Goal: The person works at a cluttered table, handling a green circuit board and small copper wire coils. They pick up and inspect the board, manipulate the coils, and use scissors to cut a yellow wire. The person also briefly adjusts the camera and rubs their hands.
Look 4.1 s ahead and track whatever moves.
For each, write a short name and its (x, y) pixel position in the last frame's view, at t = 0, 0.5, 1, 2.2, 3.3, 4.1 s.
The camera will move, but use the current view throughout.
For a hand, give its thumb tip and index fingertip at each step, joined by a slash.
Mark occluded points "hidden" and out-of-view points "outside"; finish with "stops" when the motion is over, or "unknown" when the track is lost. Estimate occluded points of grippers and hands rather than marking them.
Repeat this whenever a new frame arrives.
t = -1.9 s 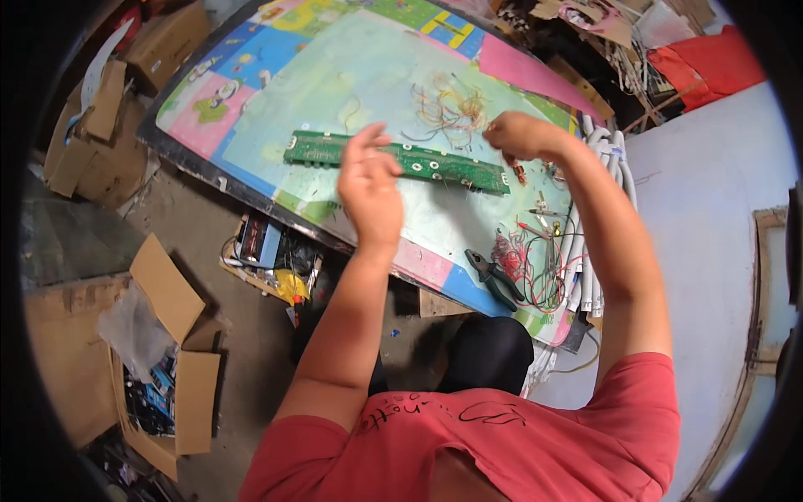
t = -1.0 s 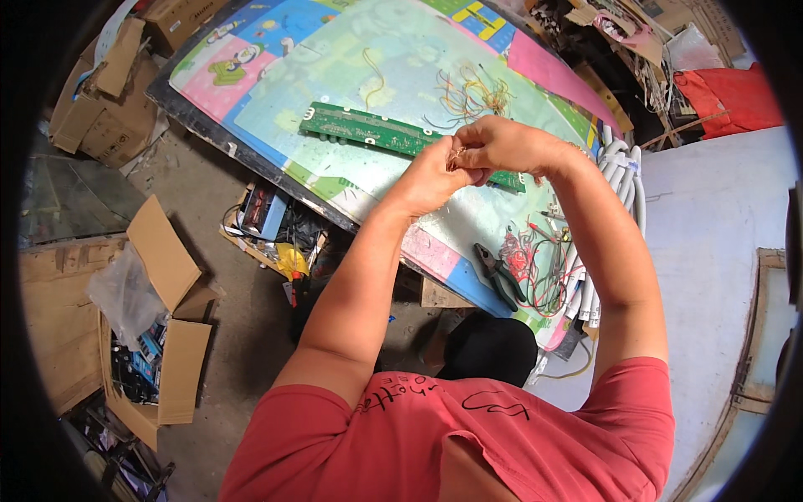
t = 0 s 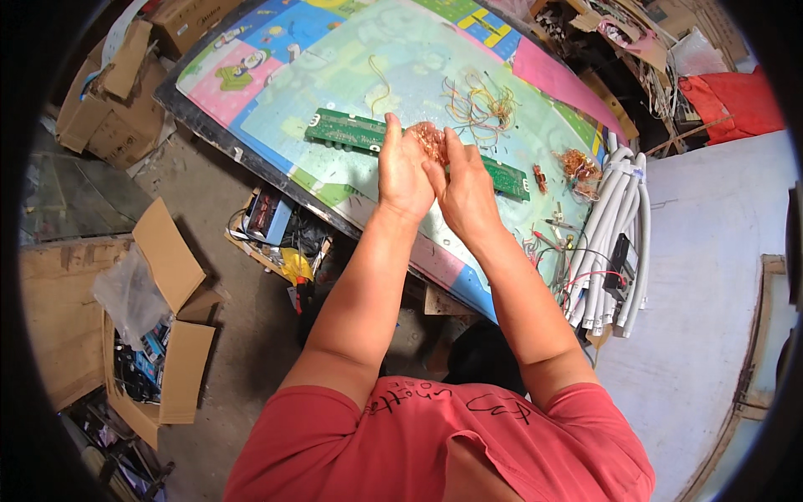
bundle of thin copper wire: (429, 141) (448, 135) (482, 123) (451, 154) hidden (397, 135)
left hand: (385, 116)/(435, 127) (404, 120)/(450, 121) (374, 110)/(409, 123) (445, 146)/(457, 157) (417, 126)/(430, 153) (376, 114)/(411, 136)
right hand: (429, 165)/(453, 131) (458, 149)/(464, 135) (486, 131)/(491, 132) (460, 144)/(457, 146) (435, 176)/(439, 153) (440, 174)/(439, 201)

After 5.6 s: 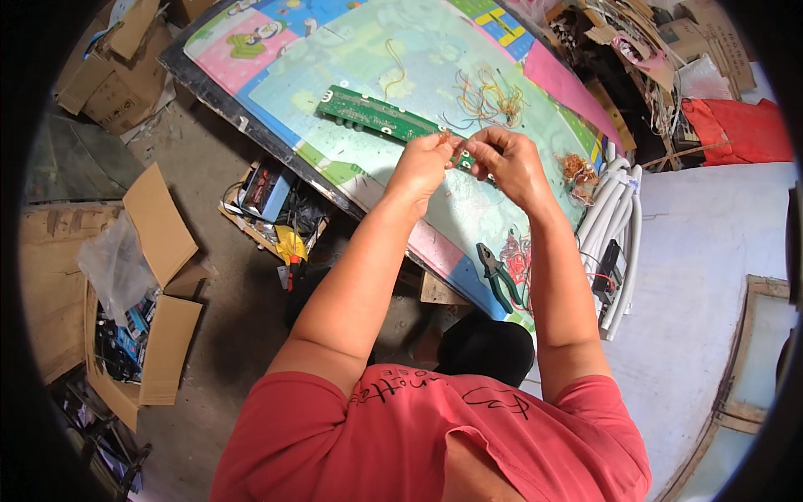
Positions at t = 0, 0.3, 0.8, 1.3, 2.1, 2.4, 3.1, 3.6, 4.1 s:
bundle of thin copper wire: (457, 151) (458, 152) (459, 155) (441, 147) (408, 133) (412, 127) (447, 159) (470, 187) (486, 214)
left hand: (453, 144)/(466, 147) (458, 154)/(471, 152) (475, 155)/(484, 161) (444, 133)/(455, 132) (403, 111)/(417, 132) (399, 114)/(419, 133) (452, 155)/(466, 143) (462, 192)/(466, 182) (481, 214)/(484, 203)
right hand: (470, 147)/(470, 153) (459, 140)/(462, 148) (468, 140)/(464, 140) (447, 167)/(452, 128) (476, 140)/(443, 145) (428, 174)/(414, 198) (478, 181)/(474, 190) (491, 215)/(488, 215) (495, 222)/(491, 224)

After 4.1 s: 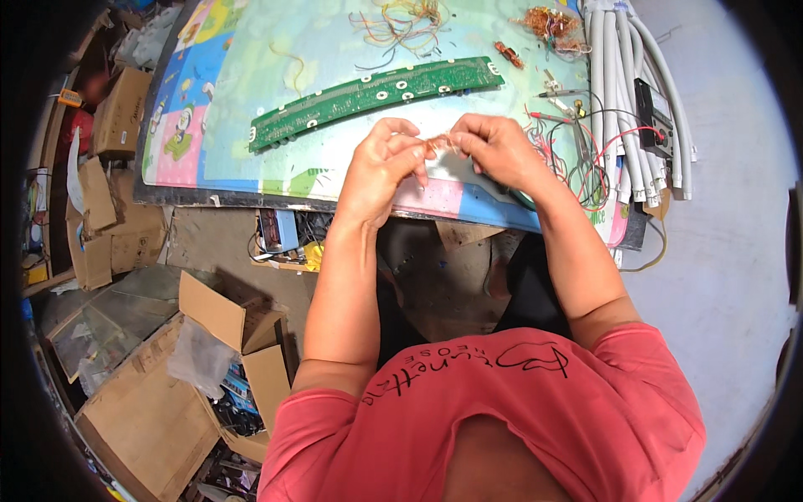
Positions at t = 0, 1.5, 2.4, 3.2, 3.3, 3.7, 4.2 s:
bundle of thin copper wire: (435, 143) (437, 198) (457, 168) (430, 161) (434, 164) (430, 147) (442, 179)
left hand: (424, 150)/(422, 134) (425, 193)/(421, 189) (435, 169)/(428, 146) (414, 159)/(419, 153) (419, 163)/(424, 157) (415, 149)/(416, 143) (430, 175)/(432, 172)
right hand: (454, 143)/(455, 146) (445, 184)/(444, 175) (447, 149)/(447, 153) (457, 144)/(451, 142) (458, 144)/(452, 142) (438, 166)/(435, 164) (456, 150)/(449, 148)

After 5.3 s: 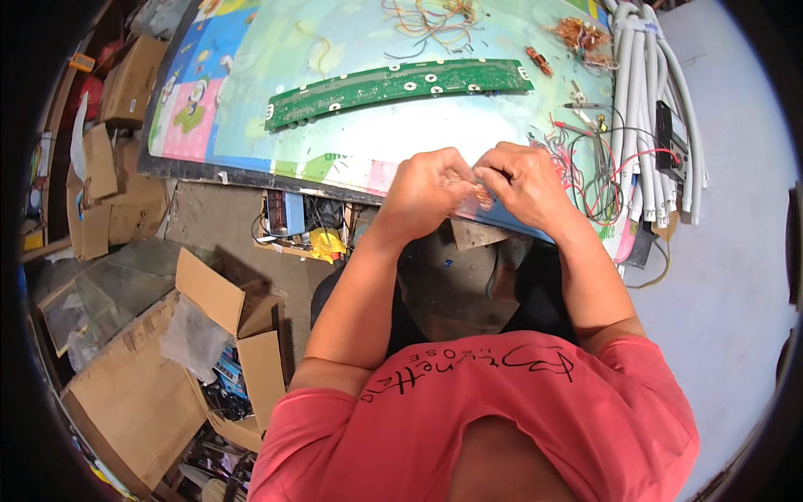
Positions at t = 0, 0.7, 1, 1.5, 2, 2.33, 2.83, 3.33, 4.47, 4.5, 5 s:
bundle of thin copper wire: (478, 195) (470, 153) (467, 168) (479, 154) (492, 140) (527, 147) (511, 149) hidden hidden hidden hidden
left hand: (466, 181)/(463, 179) (434, 128)/(456, 143) (454, 136)/(456, 156) (432, 142)/(439, 150) (484, 120)/(491, 142) (501, 105)/(518, 124) (504, 109)/(505, 123) (500, 104)/(513, 129) (470, 119)/(471, 98) (476, 124)/(478, 104) (396, 109)/(402, 90)
right hand: (484, 172)/(485, 173) (480, 160)/(489, 168) (474, 171)/(486, 174) (455, 183)/(462, 162) (503, 149)/(491, 168) (535, 135)/(533, 164) (511, 133)/(502, 161) (510, 137)/(509, 114) (477, 120)/(457, 85) (491, 114)/(464, 81) (443, 189)/(438, 126)

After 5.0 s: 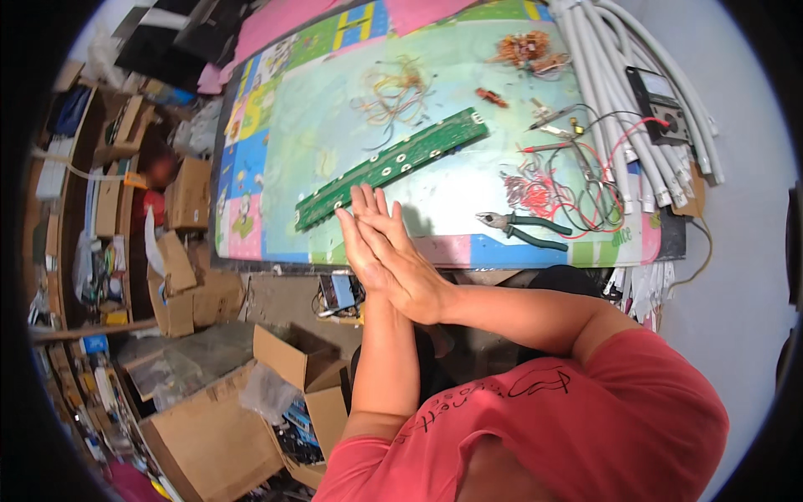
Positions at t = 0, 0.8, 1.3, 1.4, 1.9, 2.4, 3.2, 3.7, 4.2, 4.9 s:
bundle of thin copper wire: hidden hidden (432, 186) (433, 180) (441, 148) (469, 124) (470, 154) (442, 178) (429, 193) (440, 185)
small copper coil with dark core: (491, 98) (491, 98) (491, 98) (491, 98) (491, 98) (489, 94) (430, 164) (410, 193) stops
left hand: (340, 212)/(360, 188) (438, 202)/(461, 182) (425, 181)/(431, 171) (426, 176)/(430, 167) (456, 129)/(450, 118) (479, 103)/(481, 97) (427, 185)/(418, 168) (404, 206)/(403, 188) (414, 212)/(410, 193) (402, 208)/(397, 194)
right hand: (374, 260)/(364, 216) (454, 150)/(443, 140) (450, 151)/(439, 157) (441, 163)/(436, 171) (460, 157)/(459, 156) (483, 133)/(482, 135) (471, 156)/(468, 149) (449, 181)/(448, 177) (442, 193)/(441, 183) (436, 193)/(436, 185)

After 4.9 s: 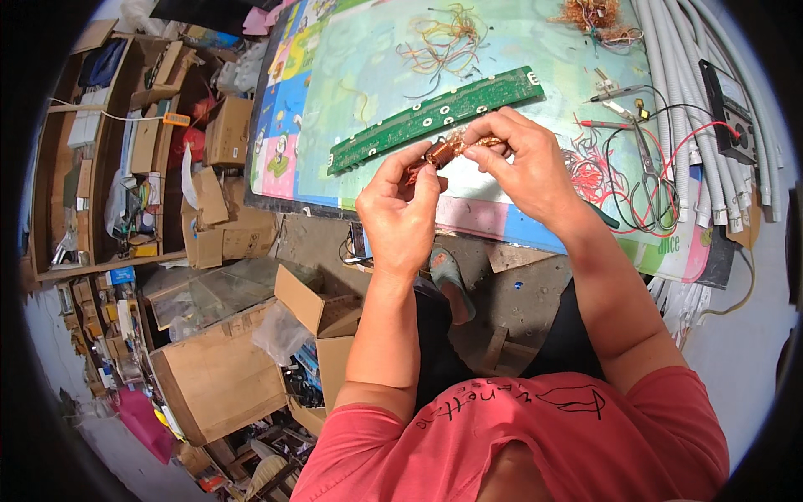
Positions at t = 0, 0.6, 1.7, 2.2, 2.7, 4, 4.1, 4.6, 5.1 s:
bundle of thin copper wire: (478, 144) (474, 143) (475, 130) (454, 139) (469, 142) (482, 157) stops
small copper coil with dark core: (438, 156) (441, 161) (461, 157) (459, 166) (429, 159) (441, 159) (442, 158) (450, 158) (452, 157)
left hand: (430, 164)/(428, 147) (431, 162)/(441, 158) (452, 161)/(468, 155) (433, 161)/(450, 137) (404, 161)/(411, 136) (435, 162)/(423, 150) (436, 162)/(423, 149) (448, 161)/(437, 146) (453, 165)/(442, 142)
right hand: (472, 152)/(473, 143) (470, 145)/(468, 143) (477, 132)/(468, 124) (470, 142)/(459, 133) (472, 144)/(459, 139) (480, 151)/(475, 155) (484, 149)/(479, 153) (480, 146)/(474, 150) (474, 155)/(481, 150)

